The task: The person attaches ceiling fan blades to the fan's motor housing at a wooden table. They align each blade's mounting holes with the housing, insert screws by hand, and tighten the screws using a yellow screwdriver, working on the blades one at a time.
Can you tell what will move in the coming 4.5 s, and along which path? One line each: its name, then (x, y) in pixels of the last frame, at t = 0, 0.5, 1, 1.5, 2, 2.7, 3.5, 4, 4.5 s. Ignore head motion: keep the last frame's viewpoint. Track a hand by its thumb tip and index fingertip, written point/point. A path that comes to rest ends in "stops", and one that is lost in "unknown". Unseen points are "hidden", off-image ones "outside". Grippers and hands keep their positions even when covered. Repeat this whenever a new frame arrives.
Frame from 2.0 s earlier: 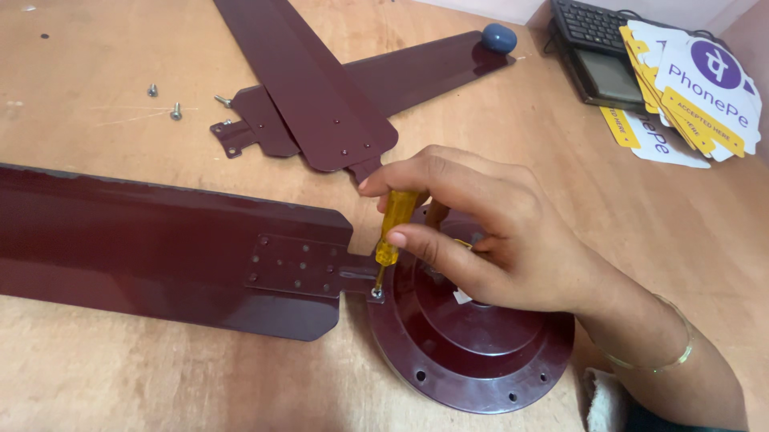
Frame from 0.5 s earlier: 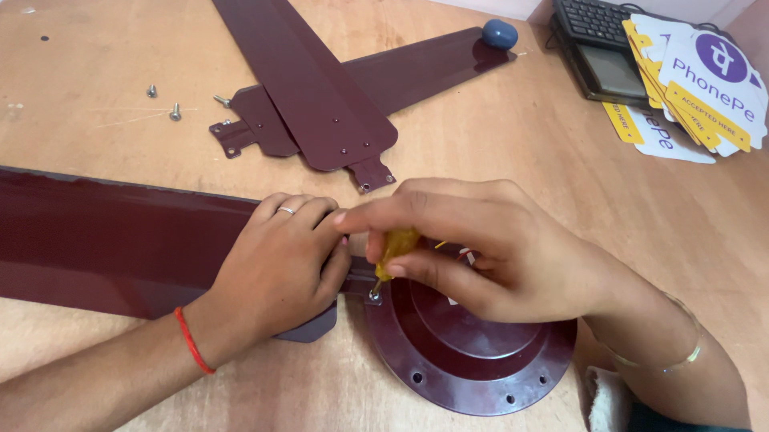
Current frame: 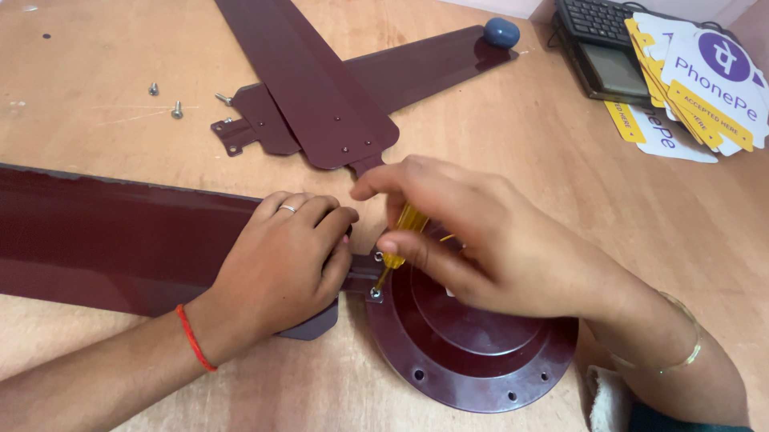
yellow screwdriver: (402, 234) (409, 239) (471, 178) (462, 296) (458, 294) (465, 340) (535, 156) (458, 149) (499, 185)
round maroon fan motor housing: (473, 314) (473, 314) (473, 314) (462, 303) (465, 292) (474, 305) (479, 318) (479, 319) (470, 322)
maroon fan blade: (156, 247) (154, 246) (152, 246) (146, 261) (141, 310) (140, 217) (332, 111) (342, 106) (466, 109)
left hand: (342, 244)/(346, 225) (343, 249)/(345, 227) (341, 243)/(346, 221) (353, 261)/(348, 222) (359, 281)/(345, 239) (343, 304)/(378, 231) (393, 330)/(374, 248) (408, 397)/(404, 269) (368, 333)/(407, 256)
right hand: (391, 245)/(363, 190) (399, 262)/(364, 214) (438, 206)/(429, 103) (437, 270)/(474, 258) (429, 273)/(476, 257) (460, 312)/(491, 260) (531, 159)/(511, 119) (440, 165)/(431, 114) (506, 203)/(484, 124)

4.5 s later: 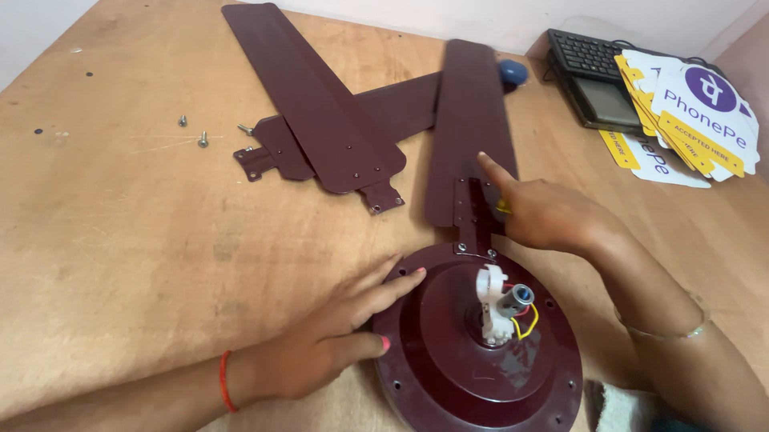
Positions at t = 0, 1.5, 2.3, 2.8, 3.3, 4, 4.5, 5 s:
yellow screwdriver: (503, 208) (681, 205) (512, 230) (497, 237) (492, 253) (491, 271) (493, 263) (490, 263)
round maroon fan motor housing: (478, 337) (476, 340) (479, 314) (478, 316) (479, 317) (485, 324) stops
maroon fan blade: (471, 138) (571, 173) (622, 165) (592, 157) (580, 146) stops
maroon fan blade: (312, 102) (312, 102) (312, 102) (312, 102) (312, 102) (303, 89) (305, 105) (276, 112)
left hand: (381, 348)/(417, 274) outside/(394, 254) (404, 351)/(390, 241) (380, 308)/(387, 266) (362, 276)/(380, 248) (334, 188)/(343, 145) (317, 200)/(331, 166) (272, 176)/(283, 168)
right hand: (511, 225)/(488, 151) (626, 158)/(620, 167) (460, 229)/(471, 231) (452, 240)/(470, 239) (470, 262)/(462, 244) (477, 279)/(494, 279) (470, 273)/(482, 270) (468, 273)/(469, 264)

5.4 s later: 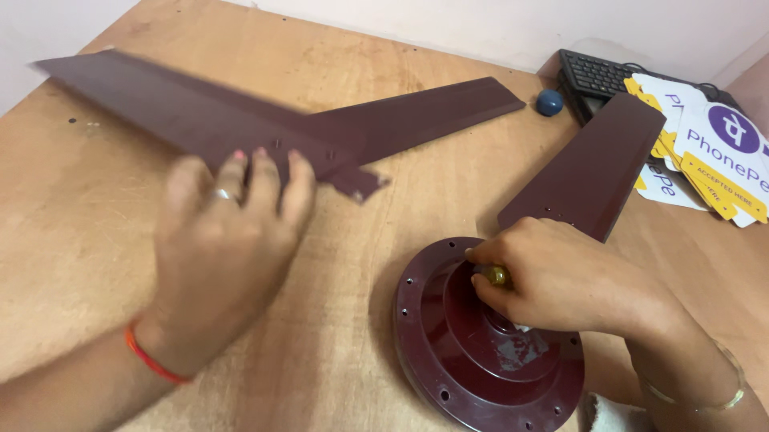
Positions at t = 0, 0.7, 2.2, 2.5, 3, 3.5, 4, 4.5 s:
maroon fan blade: (198, 118) (214, 208) (201, 236) (199, 235) (198, 234) (199, 244) stops
left hand: (286, 173)/(294, 159) (323, 307)/(359, 266) (342, 327)/(385, 276) (345, 331)/(389, 280) (320, 320)/(350, 238) (196, 126)/(214, 105) (196, 128)/(219, 116) (231, 108)/(242, 92)
right hand: (477, 282)/(479, 281) (472, 282)/(482, 281) (445, 273)/(476, 274) (442, 274)/(473, 275) (445, 278)/(491, 281) (449, 276)/(488, 282) (450, 277)/(490, 284) (465, 273)/(488, 276)

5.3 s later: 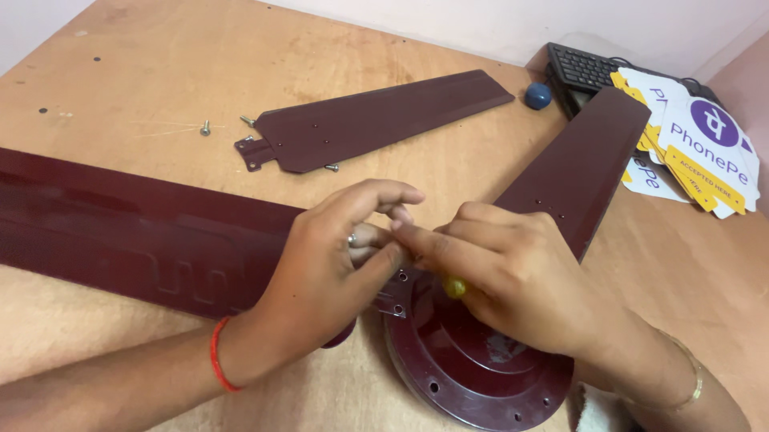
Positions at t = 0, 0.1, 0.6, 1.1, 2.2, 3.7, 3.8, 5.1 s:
yellow screwdriver: (455, 288) (449, 269) (436, 281) (424, 292) (409, 287) (407, 280) (418, 266) (441, 221)
small silver screw: (395, 226) hidden hidden hidden hidden hidden hidden (401, 265)
left hand: (401, 251)/(416, 196) (401, 260)/(413, 199) (394, 315)/(373, 205) (327, 309)/(352, 253) (325, 298)/(335, 277) (327, 315)/(355, 282) stops
right hand: (446, 268)/(398, 223) (455, 270)/(404, 227) (447, 275)/(434, 271) (432, 290)/(429, 283) (428, 285)/(408, 277) (393, 277)/(417, 271) (392, 261)/(407, 244) (438, 236)/(417, 187)

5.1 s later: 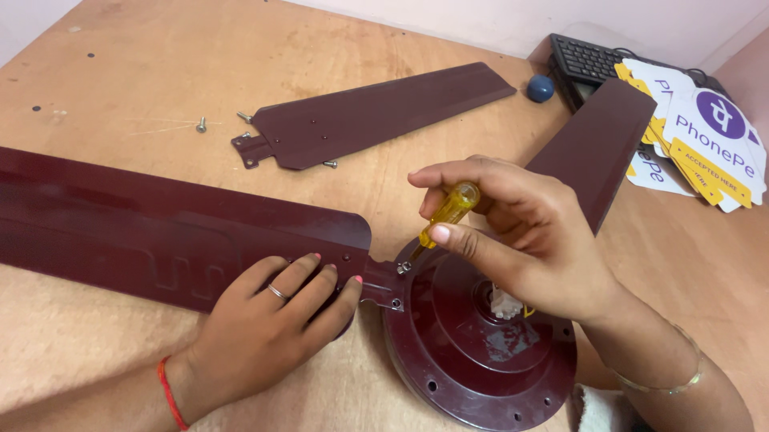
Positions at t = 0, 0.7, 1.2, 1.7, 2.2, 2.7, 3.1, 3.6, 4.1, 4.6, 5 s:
yellow screwdriver: (445, 218) (439, 211) (443, 216) (433, 216) (439, 208) (437, 207) (440, 204) (441, 208) (437, 207) stops
right hand: (441, 234)/(419, 182) (448, 221)/(426, 159) (430, 225)/(453, 176) (424, 230)/(418, 171) (440, 217)/(421, 156) (440, 211)/(423, 135) (439, 214)/(429, 132) (437, 210)/(429, 159) (437, 211)/(422, 147) (432, 214)/(419, 149) (440, 210)/(423, 141)

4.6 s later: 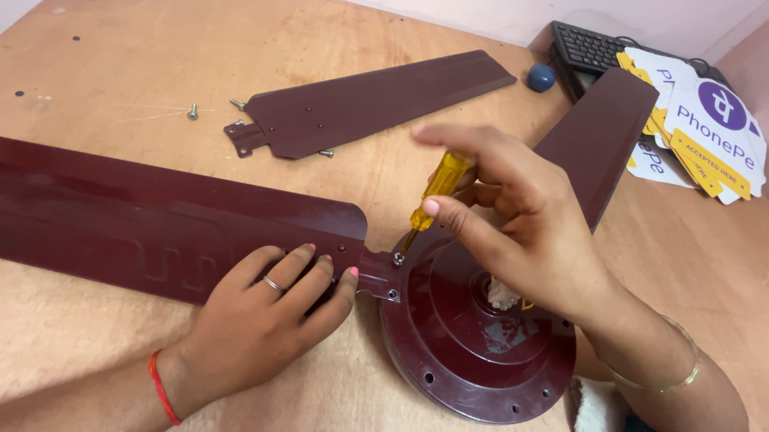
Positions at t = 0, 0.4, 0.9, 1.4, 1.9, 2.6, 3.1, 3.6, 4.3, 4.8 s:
right hand: (431, 204)/(418, 137) (439, 201)/(421, 129) (449, 202)/(425, 123) (441, 198)/(427, 118) (445, 198)/(426, 122) (426, 194)/(450, 142) (449, 180)/(435, 121) (431, 193)/(461, 147) (440, 186)/(437, 146) (439, 198)/(433, 153)

